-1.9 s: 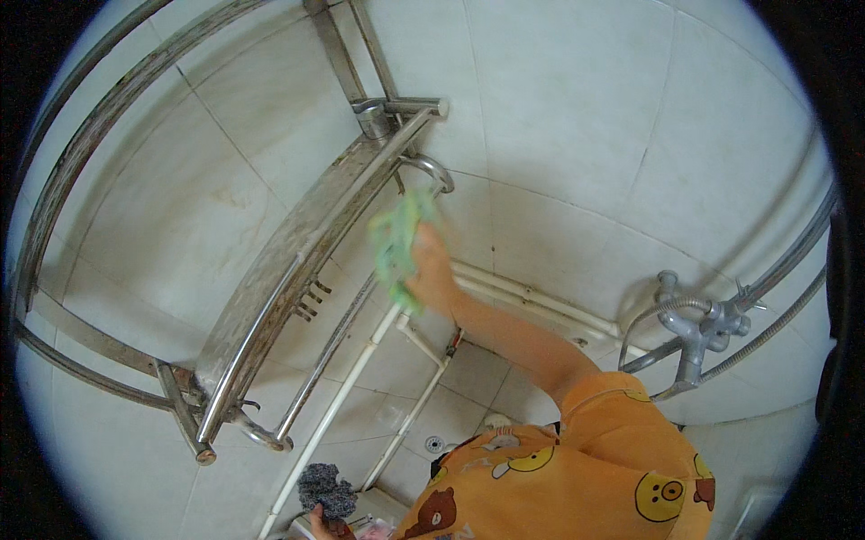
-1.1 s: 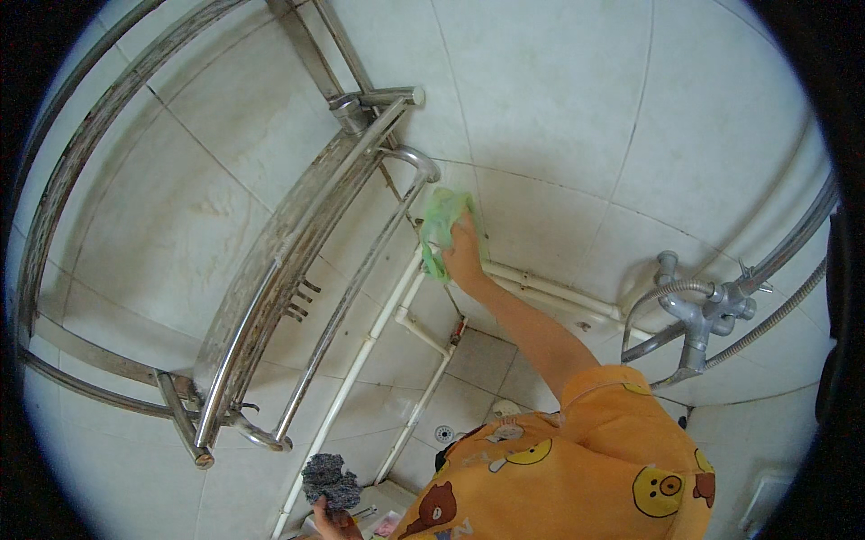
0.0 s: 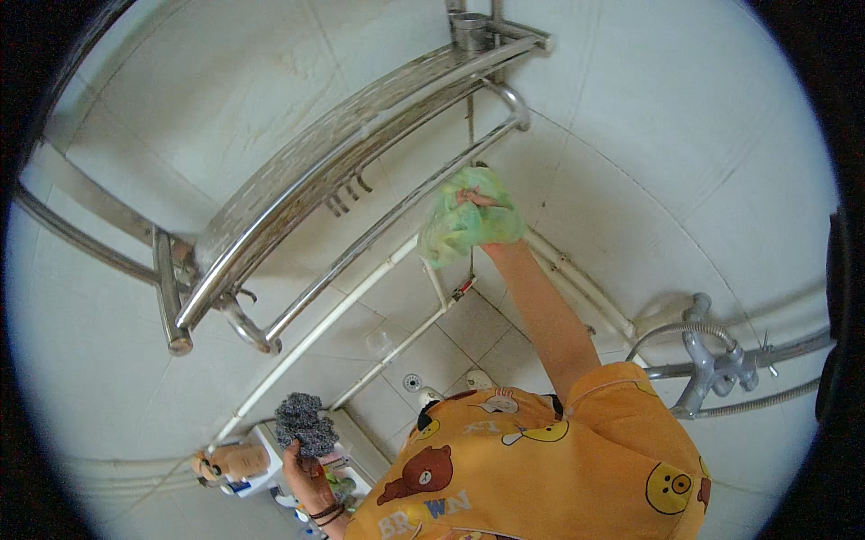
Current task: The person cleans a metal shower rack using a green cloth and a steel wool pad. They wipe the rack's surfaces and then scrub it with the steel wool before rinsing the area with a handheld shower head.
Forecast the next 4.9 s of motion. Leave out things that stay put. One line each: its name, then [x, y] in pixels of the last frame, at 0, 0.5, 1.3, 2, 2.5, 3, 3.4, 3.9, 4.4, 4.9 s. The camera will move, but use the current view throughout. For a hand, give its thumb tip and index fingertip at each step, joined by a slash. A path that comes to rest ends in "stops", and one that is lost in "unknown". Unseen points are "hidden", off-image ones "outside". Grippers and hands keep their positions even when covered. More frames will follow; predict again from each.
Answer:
green cloth: [469, 217] [446, 255] [422, 311] [362, 418] [370, 353] [387, 397] [372, 420] [391, 408] [368, 379] [376, 374]
steel wool pad: [305, 424] [325, 459] [292, 441] [324, 401] [335, 388] [358, 375] [378, 373] [399, 352] [376, 363] [413, 305]
small white tube with red and yellow band: hidden [359, 492] [327, 481] [353, 452] [358, 448] [375, 431] hidden hidden hidden hidden
left hand: [293, 444]/[295, 453] [315, 478]/[319, 488] [279, 464]/[284, 467] [314, 417]/[321, 419] [319, 401]/[337, 406] [339, 386]/[355, 396] [379, 398]/[382, 384] [377, 384]/[376, 375] [376, 380]/[375, 372] [359, 381]/[357, 379]
right hand: [476, 194]/[475, 186] [440, 237]/[436, 226] [416, 297]/[409, 289] [348, 415]/[332, 394] [366, 409]/[350, 391] [378, 332]/[382, 342] [359, 367]/[363, 336] [384, 334]/[389, 305] [364, 342]/[354, 325] [421, 274]/[407, 271]

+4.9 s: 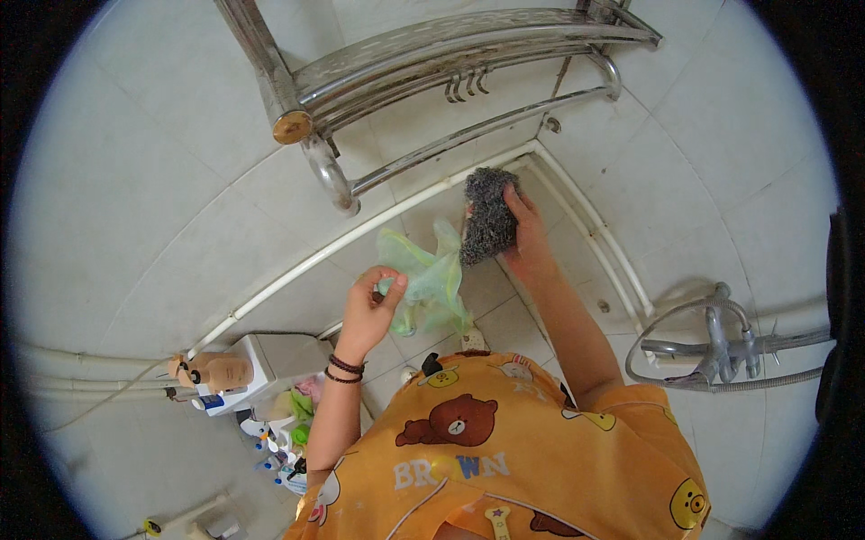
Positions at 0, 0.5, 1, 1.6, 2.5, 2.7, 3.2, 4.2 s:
green cloth: [426, 281] [439, 283] [388, 301] [355, 299] [339, 288] [338, 288] [338, 287] [344, 279]
steel wool pad: [488, 215] [469, 225] [547, 194] hidden hidden hidden hidden hidden
left hand: [407, 283]/[401, 283] [426, 287]/[418, 286] [368, 292]/[361, 306] [340, 305]/[339, 325] [334, 304]/[334, 316] [335, 301]/[334, 317] [336, 302]/[332, 313] [343, 297]/[340, 306]
right hand: [508, 185]/[489, 181] [467, 204]/[461, 185] [555, 179]/[552, 146] unknown

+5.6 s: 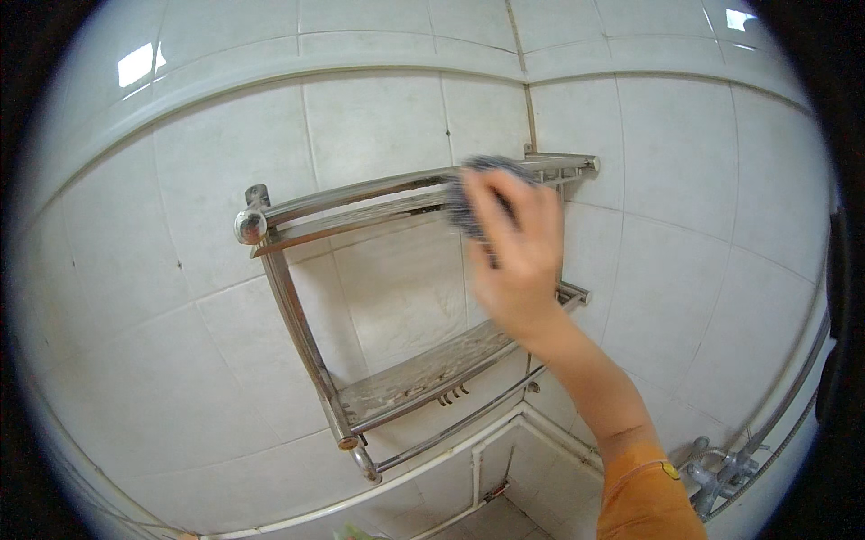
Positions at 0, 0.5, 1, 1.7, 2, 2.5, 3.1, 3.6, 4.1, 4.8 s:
steel wool pad: [485, 196] [525, 168] [482, 165] [500, 163] [359, 170] [400, 167] [367, 175] [562, 159] [460, 164] [548, 156]
left hand: [354, 539]/outside outside [345, 538]/outside [352, 535]/outside [350, 535]/outside [345, 535]/outside [346, 539]/outside [342, 539]/outside [343, 536]/[336, 539] [341, 518]/[334, 524]
right hand: [479, 233]/[473, 180] [517, 189]/[501, 154] [483, 191]/[449, 156] [495, 180]/[468, 158] [371, 198]/[356, 193] [408, 197]/[384, 182] [374, 207]/[366, 198] [564, 176]/[541, 151] [457, 189]/[434, 170] [560, 179]/[535, 156]

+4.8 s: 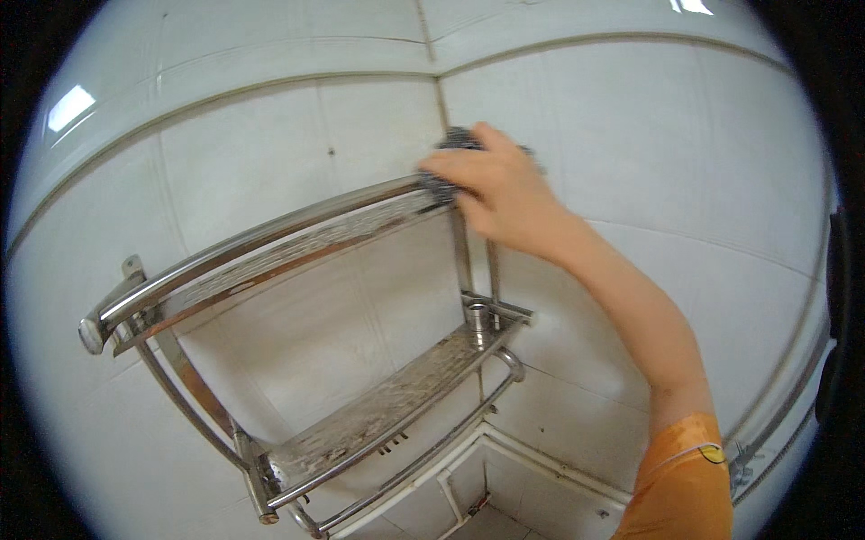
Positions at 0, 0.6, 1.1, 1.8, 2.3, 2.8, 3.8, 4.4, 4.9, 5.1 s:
green cloth: hidden [280, 520] [277, 512] [279, 515] [282, 514] [286, 516] [281, 512] [269, 503] [280, 516] [293, 528]
steel wool pad: [457, 162] [340, 137] [224, 279] [245, 264] [222, 275] [191, 282] [247, 255] [373, 210] [370, 199] [370, 199]
left hand: outside [272, 534]/outside [257, 498]/[258, 501] [259, 496]/[256, 500] [259, 493]/[258, 500] [260, 493]/[259, 499] [259, 493]/[258, 499] [259, 493]/[256, 498] [251, 489]/[251, 493] [249, 488]/[253, 493]
right hand: [477, 188]/[439, 165] [338, 138]/[324, 129] [219, 283]/[208, 285] [237, 269]/[229, 270] [215, 282]/[205, 288] [204, 305]/[191, 313] [271, 276]/[243, 293] [388, 222]/[360, 229] [337, 105]/[338, 117] [707, 89]/[655, 44]

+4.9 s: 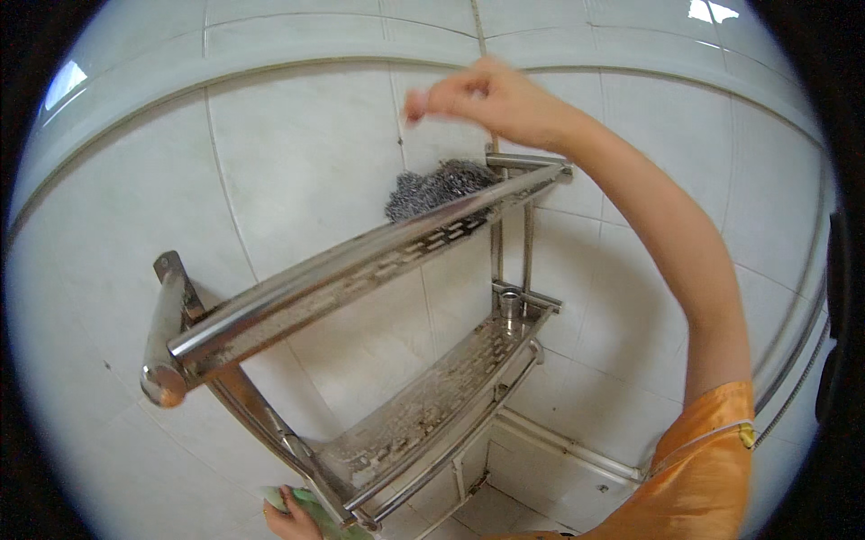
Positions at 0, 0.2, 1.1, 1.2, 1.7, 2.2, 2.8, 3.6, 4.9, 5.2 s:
green cloth: [316, 514] [331, 524] [312, 507] [305, 501] [296, 492] [293, 492] [291, 492] [294, 492] [304, 492] [303, 493]
steel wool pad: [439, 193] [439, 193] [439, 193] [419, 200] [363, 234] [374, 234] [411, 214] [368, 228] [364, 230] [416, 213]
right hand: [439, 102]/[425, 111] [746, 164]/[715, 117] [448, 175]/[430, 159] [431, 212]/[406, 198] [390, 252]/[359, 247] [403, 245]/[372, 243] [429, 232]/[399, 230] [399, 245]/[366, 246] [400, 245]/[361, 255] [445, 231]/[408, 238]

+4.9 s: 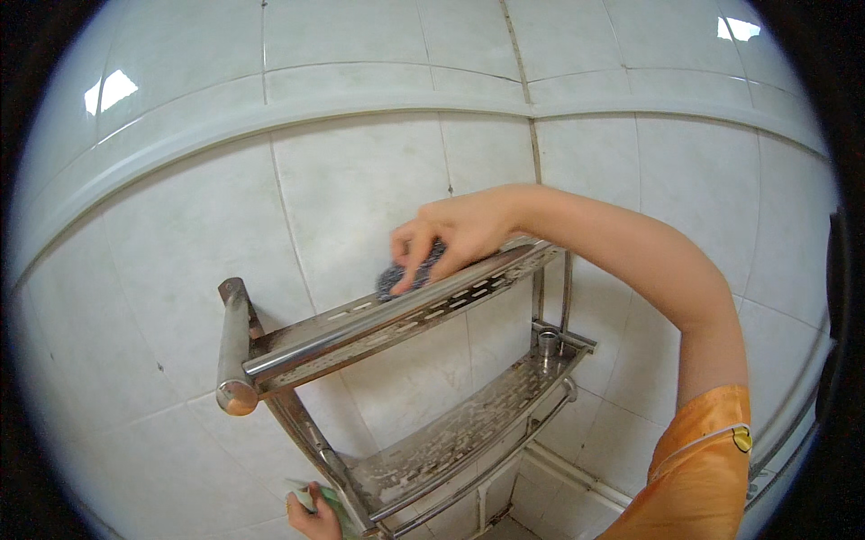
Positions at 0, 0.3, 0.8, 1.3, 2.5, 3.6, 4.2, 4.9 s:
green cloth: [326, 504] [325, 505] [327, 506] [314, 504] [307, 500] stops
steel wool pad: [411, 271] [459, 257] [482, 251] [428, 269] [440, 260] [468, 262] [427, 281] [462, 261]
right hand: [444, 288]/[407, 295] [485, 276]/[451, 281] [511, 266]/[479, 270] [467, 284]/[435, 285] [464, 275]/[435, 274] [504, 275]/[473, 280] [455, 310]/[427, 310] [488, 284]/[464, 287]

